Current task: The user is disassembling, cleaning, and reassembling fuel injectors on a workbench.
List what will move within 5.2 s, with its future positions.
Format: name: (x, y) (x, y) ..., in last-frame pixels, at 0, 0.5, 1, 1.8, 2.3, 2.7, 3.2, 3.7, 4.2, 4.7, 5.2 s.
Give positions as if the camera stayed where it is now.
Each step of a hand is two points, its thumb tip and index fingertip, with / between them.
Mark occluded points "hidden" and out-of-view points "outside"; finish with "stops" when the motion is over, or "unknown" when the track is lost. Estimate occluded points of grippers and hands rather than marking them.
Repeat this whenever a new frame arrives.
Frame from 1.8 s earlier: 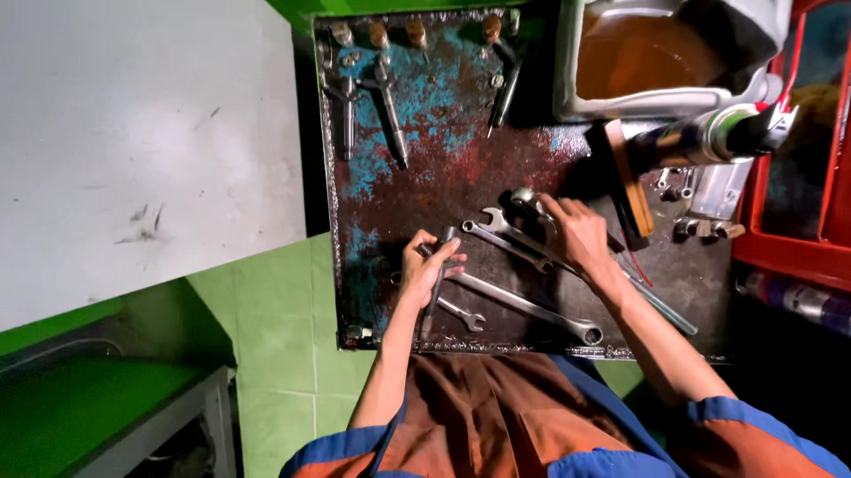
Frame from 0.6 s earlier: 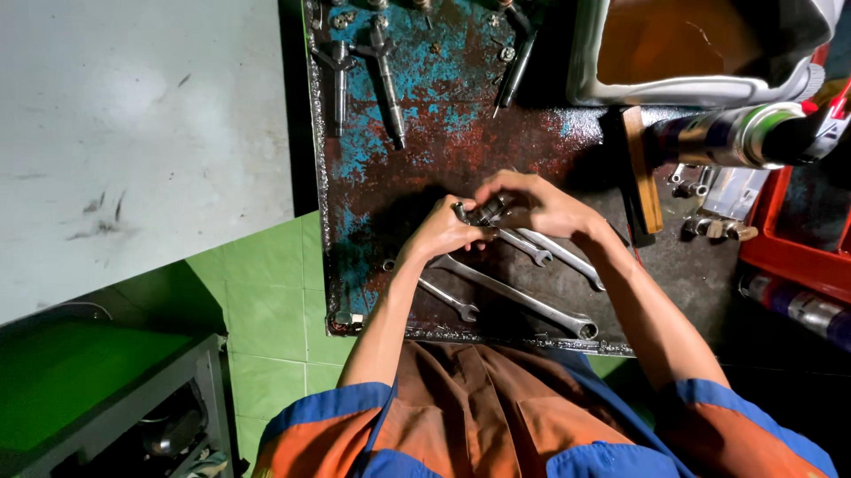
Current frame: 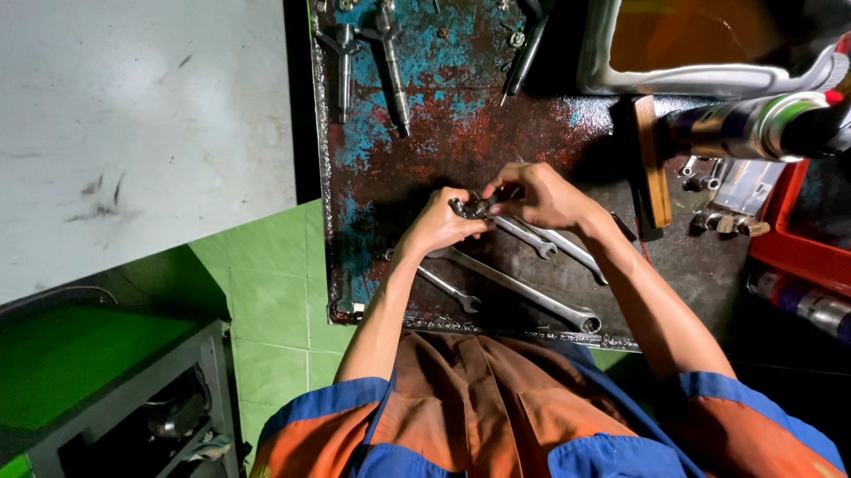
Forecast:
steel Y-shaped fuel injector body: (471, 210) (452, 216) (424, 214) (424, 221) (421, 224) (412, 235) (407, 233) (409, 222) (420, 234) (424, 245) (426, 281)
small round silver valve plate with holes: hidden (486, 203) hidden hidden (487, 149) stops
small metal valve disc with stem: hidden (488, 200) (487, 144) (497, 151) (536, 142) (466, 80) (470, 46) hidden hidden hidden hidden
left hand: (487, 229)/(477, 225) (482, 223)/(478, 214) (460, 214)/(450, 208) (456, 221)/(447, 216) (454, 223)/(446, 220) (440, 227)/(432, 231) (433, 225)/(427, 227) (439, 216)/(430, 214) (452, 229)/(442, 226) (456, 240)/(446, 237) (462, 268)/(451, 266)
right hand: (488, 212)/(488, 195) (482, 216)/(475, 190) (478, 161)/(483, 133) (489, 159)/(489, 140) (518, 137)/(523, 122) (459, 85)/(459, 70) (464, 50)/(464, 40) (522, 140)/(524, 138) (518, 187)/(519, 168) (506, 166)/(505, 158) (500, 158)/(498, 154)

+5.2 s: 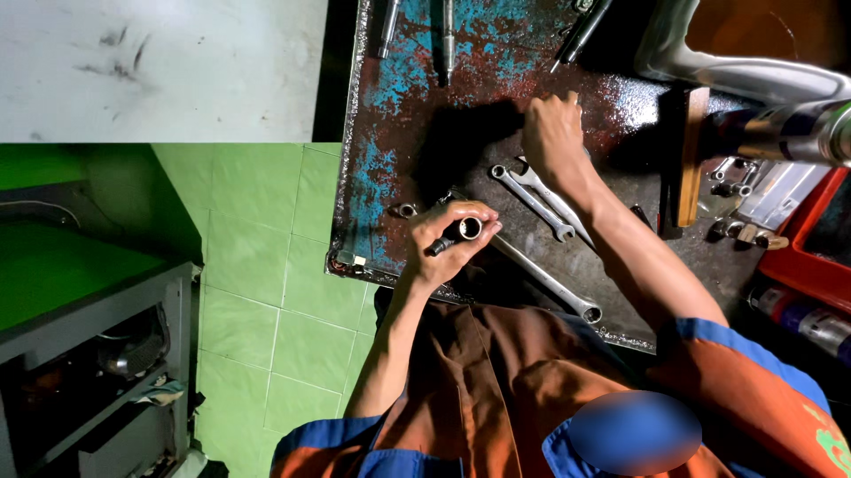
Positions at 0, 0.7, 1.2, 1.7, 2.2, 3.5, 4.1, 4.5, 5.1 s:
steel Y-shaped fuel injector body: (461, 232) (474, 232) (457, 208) (466, 256) (459, 267) (465, 228) (481, 190) (475, 174) (473, 163)
dark cylindrical injector nozzle nut: hidden hidden (491, 232) hidden hidden (496, 202) (515, 157) (511, 138) (515, 118)
left hand: (502, 225)/(491, 221) (511, 235)/(502, 222) (432, 184)/(431, 175) (439, 262)/(445, 214) (472, 288)/(454, 302) (471, 240)/(455, 245) (482, 204)/(468, 214) (480, 186)/(462, 197) (478, 172)/(462, 182)
right hand: (538, 131)/(536, 127) (541, 106)/(541, 114) (500, 213)/(475, 221) (498, 220)/(507, 224) (475, 197)/(485, 234) (492, 200)/(499, 203) (507, 173)/(494, 152) (499, 147)/(490, 116) (489, 130)/(488, 123)

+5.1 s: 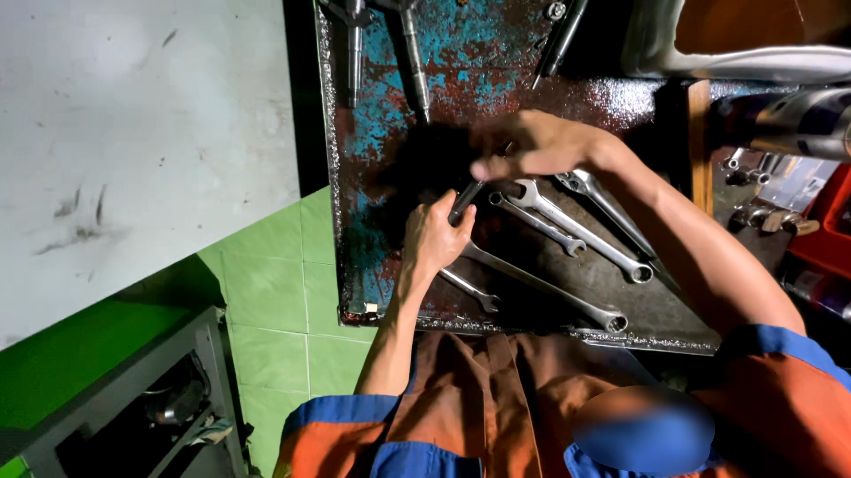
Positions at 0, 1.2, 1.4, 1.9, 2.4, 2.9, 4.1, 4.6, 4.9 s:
steel Y-shaped fuel injector body: (463, 203) (466, 170) (462, 174) (456, 167) (466, 169) (467, 160) stops
dark cylindrical injector nozzle nut: (497, 157) (489, 128) (488, 132) (484, 118) (503, 113) (505, 69) (527, 33) (551, 29) (542, 36)
left hand: (470, 205)/(455, 218) (479, 172)/(458, 186) (478, 175)/(457, 187) (472, 173)/(450, 190) (479, 174)/(461, 187) (476, 165)/(458, 180) (467, 157)/(459, 163) stops
right hand: (472, 179)/(471, 162) (478, 163)/(458, 126) (500, 146)/(474, 150) (486, 141)/(465, 128) (498, 143)/(481, 131) (490, 83)/(490, 77) (508, 87)/(502, 45) (531, 19)/(531, 10) (528, 33)/(528, 21)

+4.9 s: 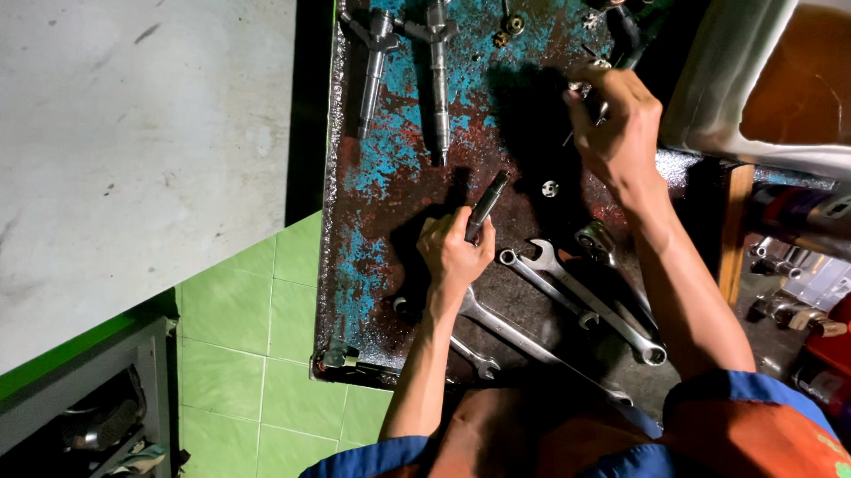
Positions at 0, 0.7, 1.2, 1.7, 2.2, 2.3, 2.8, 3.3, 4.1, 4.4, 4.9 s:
steel Y-shaped fuel injector body: (483, 210) (480, 210) (481, 210) (481, 213) (498, 204) (495, 203) (497, 204) (499, 202) (520, 169) (555, 137) (586, 143)
dark cylindrical injector nozzle nut: (592, 98) (565, 32) outside stops
left hand: (485, 217)/(473, 222) (483, 214)/(472, 223) (484, 214)/(472, 219) (492, 213)/(474, 236) (507, 202)/(489, 202) (504, 203)/(489, 199) (510, 207)/(497, 202) (516, 205)/(496, 208) (544, 208)/(515, 184) (512, 157)/(491, 111) (502, 147)/(502, 127)
right hand: (574, 91)/(577, 79) outside/(547, 3) (480, 64)/(479, 57) (533, 61)/(538, 57) (556, 174)/(550, 168) (555, 174)/(552, 172) (552, 179)/(547, 176) (557, 192)/(552, 180) (530, 190)/(507, 147) (545, 134)/(546, 113) (544, 123)/(558, 109)

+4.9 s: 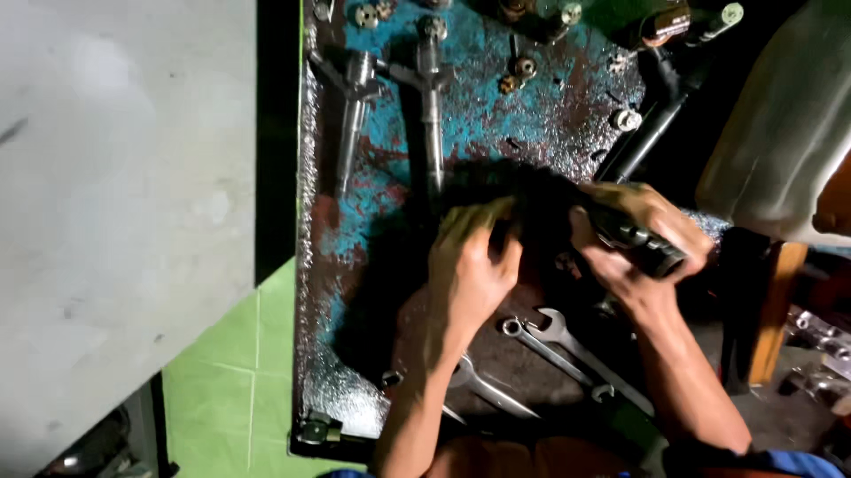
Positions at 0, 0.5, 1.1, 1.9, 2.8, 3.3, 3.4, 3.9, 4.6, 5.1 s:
steel Y-shaped fuel injector body: (618, 232) (610, 230) (607, 223) (616, 225) (639, 153) (534, 174) (519, 207) (549, 212) (523, 168) (536, 150)
left hand: (511, 222)/(512, 197) (531, 218)/(508, 188) (524, 221)/(507, 190) (518, 231)/(510, 192) (528, 238)/(521, 220) (537, 260)/(516, 185) (522, 266)/(510, 203) (532, 247)/(536, 203) (510, 200)/(503, 157) (500, 160)/(478, 122)
right hand: (565, 203)/(582, 186) (548, 217)/(570, 188) (555, 215)/(562, 193) (546, 207)/(563, 193) (610, 177)/(648, 178) (522, 222)/(547, 200) (550, 224)/(573, 220) (570, 231)/(590, 175) (563, 180)/(571, 141) (552, 203)/(553, 176)

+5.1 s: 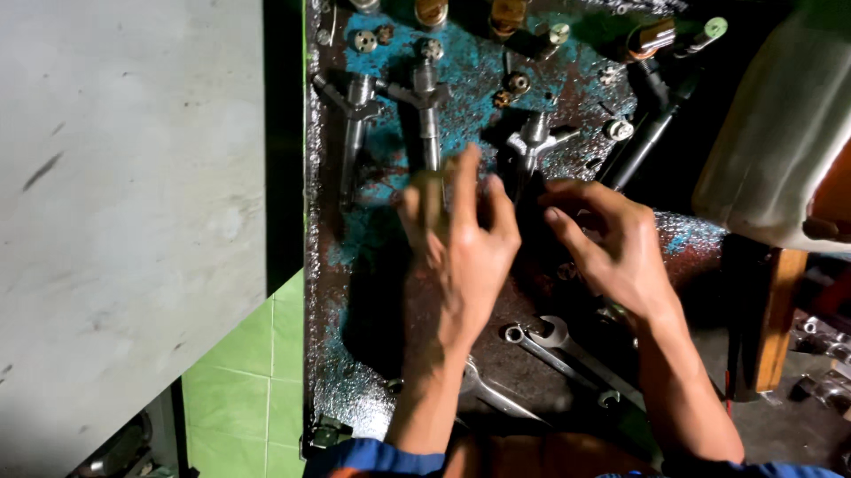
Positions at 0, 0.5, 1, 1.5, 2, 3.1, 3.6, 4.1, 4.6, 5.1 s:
steel Y-shaped fuel injector with nozzle: (428, 133) (451, 182) (509, 290) (504, 277) (520, 300) (596, 314) (519, 321) (519, 226) (494, 225) (526, 337)
left hand: (492, 176)/(470, 141) (446, 225)/(450, 201) (499, 313)/(522, 283) (503, 299)/(519, 278) (515, 307)/(505, 272) (442, 280)/(447, 256) (425, 238)/(465, 230) (392, 286)/(380, 274) (396, 294)/(385, 279) (513, 367)/(496, 317)
right hand: (545, 215)/(545, 189) (548, 253)/(549, 229) (518, 329)/(527, 294) (516, 310)/(523, 279) (528, 296)/(526, 284) (590, 317)/(593, 311) (504, 331)/(504, 321) (476, 230)/(477, 226) (472, 224)/(476, 229) (526, 321)/(524, 310)

